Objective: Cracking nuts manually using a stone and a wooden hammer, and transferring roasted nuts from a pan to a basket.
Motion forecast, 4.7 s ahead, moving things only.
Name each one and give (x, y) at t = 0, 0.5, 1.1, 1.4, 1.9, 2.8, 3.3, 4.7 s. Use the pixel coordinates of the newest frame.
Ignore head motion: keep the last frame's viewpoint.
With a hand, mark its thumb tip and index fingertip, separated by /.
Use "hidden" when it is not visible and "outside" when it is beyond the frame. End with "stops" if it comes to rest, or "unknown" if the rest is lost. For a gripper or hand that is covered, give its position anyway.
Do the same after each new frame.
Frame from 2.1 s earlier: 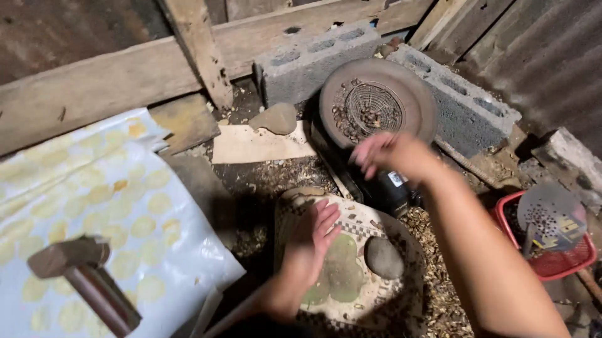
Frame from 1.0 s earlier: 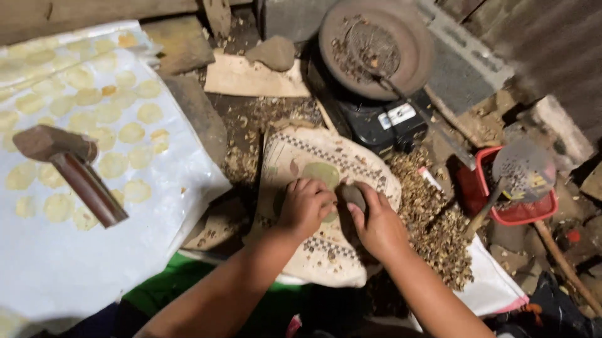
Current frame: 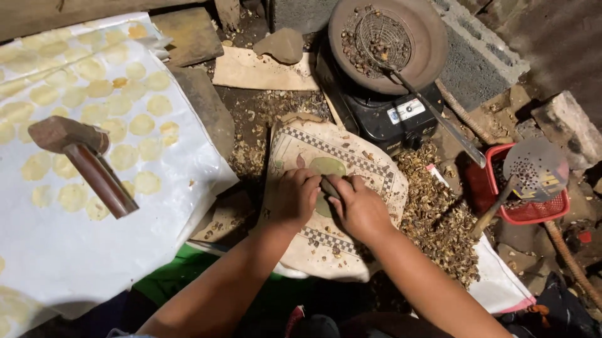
round grey stone: (332, 187) (341, 177) (332, 182) (341, 179) (333, 198) (329, 185) (334, 170) (312, 175)
left hand: (316, 193)/(320, 181) (318, 187)/(316, 182) (318, 191)/(318, 179) (310, 186)/(312, 179) (320, 187)/(318, 182) (315, 185)/(313, 177) (307, 189)/(309, 180) (304, 186)/(301, 169)
right hand: (332, 201)/(332, 178) (341, 189)/(344, 169) (335, 196)/(336, 173) (339, 190)/(347, 172) (338, 212)/(335, 188) (331, 200)/(330, 180) (332, 183)/(339, 162) (315, 188)/(318, 163)

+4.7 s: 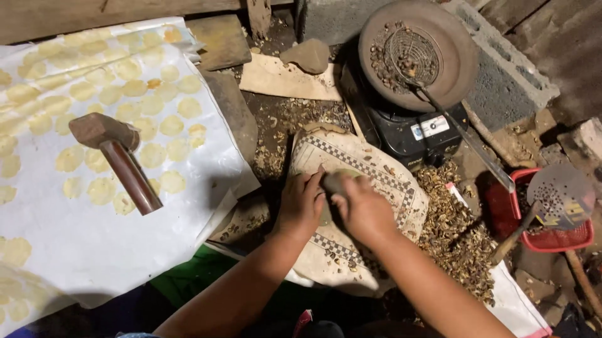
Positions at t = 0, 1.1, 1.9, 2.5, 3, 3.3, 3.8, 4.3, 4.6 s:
round grey stone: (335, 183) (349, 191) (335, 181) (329, 173) (349, 160) (356, 166) (356, 166) (354, 168) (354, 174)
left hand: (325, 194)/(323, 176) (331, 191)/(328, 185) (319, 199)/(308, 173) (316, 198)/(304, 169) (316, 199)/(310, 170) (312, 198)/(313, 196) (333, 216)/(337, 208) (330, 179)/(333, 167) (322, 178)/(327, 173)
right hand: (338, 196)/(342, 172) (354, 210)/(355, 185) (339, 201)/(340, 176) (333, 186)/(336, 165) (356, 186)/(348, 162) (377, 191)/(376, 180) (365, 192)/(365, 190) (357, 182)/(350, 155) (355, 186)/(358, 161)

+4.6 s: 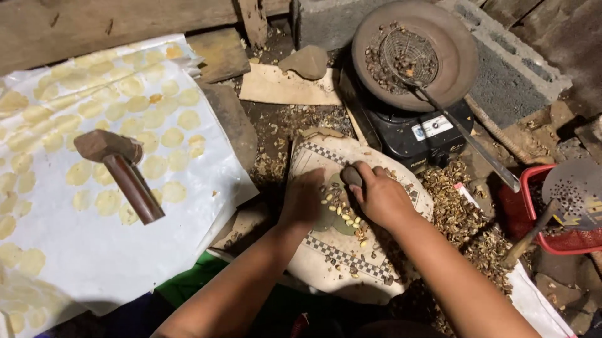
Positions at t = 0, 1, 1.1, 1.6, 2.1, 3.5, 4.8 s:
round grey stone: (353, 177) (360, 175) (373, 176) (380, 185) stops
handful of nuts: (342, 212) (342, 212) (342, 212) (342, 212) (333, 201) (332, 204) (300, 199)
left hand: (321, 182)/(326, 176) (325, 185)/(327, 181) (325, 183)/(327, 180) (335, 183)/(334, 184) (352, 217)/(354, 218) (321, 215)/(313, 227) (308, 190)/(319, 183)
right hand: (353, 188)/(355, 163) (361, 193)/(363, 167) (374, 195)/(374, 169) (357, 226)/(358, 215) (382, 226)/(377, 223) (343, 213)/(344, 208) (376, 202)/(375, 192)

